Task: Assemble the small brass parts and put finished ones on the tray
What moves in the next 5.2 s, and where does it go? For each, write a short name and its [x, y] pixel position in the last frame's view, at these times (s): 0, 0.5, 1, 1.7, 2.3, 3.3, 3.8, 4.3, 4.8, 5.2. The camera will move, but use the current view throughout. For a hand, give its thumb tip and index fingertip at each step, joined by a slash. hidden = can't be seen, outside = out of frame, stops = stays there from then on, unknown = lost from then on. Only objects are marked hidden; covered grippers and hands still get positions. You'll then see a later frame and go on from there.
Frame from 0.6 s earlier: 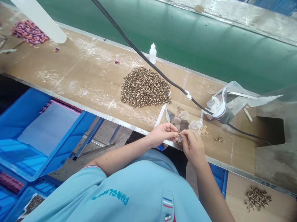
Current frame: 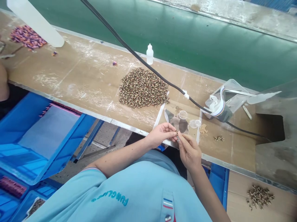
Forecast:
small brass cap: [178, 133] [178, 137] [180, 138] [209, 137] hidden hidden hidden hidden hidden hidden
left hand: [180, 134]/[175, 132] [181, 137]/[177, 135] [181, 139]/[177, 135] [181, 139]/[179, 135] [181, 139]/[179, 136] [185, 138]/[183, 139] [185, 137]/[181, 138] [185, 137]/[181, 139] [184, 136]/[181, 139] [182, 138]/[181, 139]
right hand: [181, 141]/[178, 132] [181, 139]/[180, 137] [183, 140]/[181, 139] [209, 137]/[208, 137] [204, 134]/[202, 134] [185, 138]/[183, 138] stops

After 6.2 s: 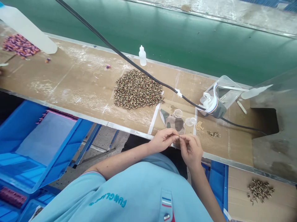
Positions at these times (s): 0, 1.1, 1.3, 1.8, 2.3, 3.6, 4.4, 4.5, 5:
small brass pin: [179, 136] [179, 138] [180, 138] [180, 137] [179, 137] [179, 137] [180, 137] [184, 136] [189, 134]
left hand: [178, 137]/[178, 140] [179, 139]/[178, 141] [180, 139]/[178, 141] [180, 138]/[178, 141] [179, 138]/[178, 141] [177, 138]/[178, 141] [177, 136]/[178, 137] [170, 128]/[172, 129] [146, 102]/[150, 102]
right hand: [182, 139]/[179, 138] [182, 140]/[180, 140] [182, 139]/[180, 140] [182, 139]/[179, 140] [181, 139]/[179, 139] [181, 139]/[179, 139] [183, 138]/[182, 138] [185, 138]/[184, 137] [189, 135]/[189, 136]

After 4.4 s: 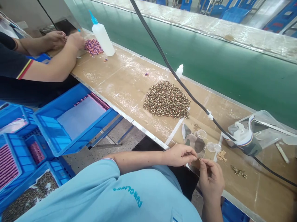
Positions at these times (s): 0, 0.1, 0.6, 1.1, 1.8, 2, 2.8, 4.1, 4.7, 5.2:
small brass pin: [199, 159] [203, 160] [208, 160] [211, 160] [211, 160] [211, 160] [216, 161] [219, 148] [223, 152] [199, 156]
small brass cap: hidden hidden hidden hidden hidden hidden [176, 126] [193, 151] [194, 150] [198, 154]
left hand: [195, 157]/[196, 159] [190, 146]/[191, 147] [171, 113]/[174, 114] [169, 115]/[173, 115] [163, 111]/[166, 113] [166, 117]/[167, 118] [175, 128]/[177, 129] [194, 153]/[193, 150] [197, 153]/[193, 150] [200, 155]/[194, 151]
right hand: [202, 162]/[200, 161] [204, 162]/[202, 161] [210, 161]/[207, 162] [212, 161]/[209, 161] [210, 160]/[210, 161] [210, 160]/[210, 161] [217, 161]/[214, 161] [221, 147]/[222, 153] [224, 152]/[223, 153] [202, 157]/[199, 157]

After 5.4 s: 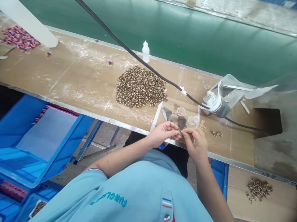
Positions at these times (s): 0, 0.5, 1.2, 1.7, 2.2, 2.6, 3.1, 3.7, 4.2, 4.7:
small brass cap: [180, 131] [180, 131] [178, 129] [179, 130] [181, 136] [180, 138] [183, 138] [220, 138] hidden hidden
left hand: [182, 132]/[177, 130] [182, 133]/[177, 130] [182, 132]/[176, 129] [181, 132]/[176, 130] [179, 139]/[179, 138] [178, 140]/[179, 140] [178, 141]/[181, 138] [181, 141]/[182, 138] [181, 141]/[182, 142] [180, 139]/[178, 138]
right hand: [184, 132]/[181, 133] [183, 133]/[181, 133] [184, 137]/[178, 131] [182, 138]/[178, 131] [184, 138]/[183, 138] [184, 142]/[182, 140] [185, 141]/[183, 141] [220, 141]/[218, 139] [202, 129]/[198, 130] [201, 129]/[197, 129]

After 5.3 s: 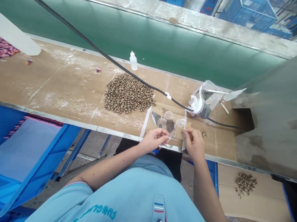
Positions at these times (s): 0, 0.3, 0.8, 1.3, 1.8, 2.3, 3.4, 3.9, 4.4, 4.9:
small brass pin: [184, 131] [172, 136] [170, 136] [170, 136] [171, 138] [171, 139] [170, 138] stops
right hand: [186, 132]/[184, 133] [175, 136]/[173, 137] [173, 137]/[170, 137] [172, 138]/[169, 138] [173, 140]/[170, 139] [173, 140]/[171, 140] [172, 140]/[170, 139] [171, 139]/[170, 139] [171, 140]/[169, 138] [171, 140]/[169, 137]

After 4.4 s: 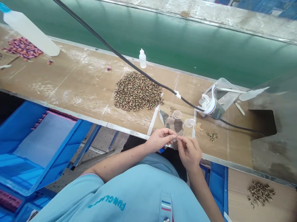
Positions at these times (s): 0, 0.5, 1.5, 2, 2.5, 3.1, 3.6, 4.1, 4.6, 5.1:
left hand: [178, 136]/[176, 138] [178, 136]/[176, 137] [179, 137]/[177, 138] [178, 138]/[177, 139] [178, 137]/[176, 139] [179, 136]/[177, 137] [179, 138]/[176, 139] [184, 141]/[176, 139] [178, 138]/[178, 138] [144, 110]/[147, 111]

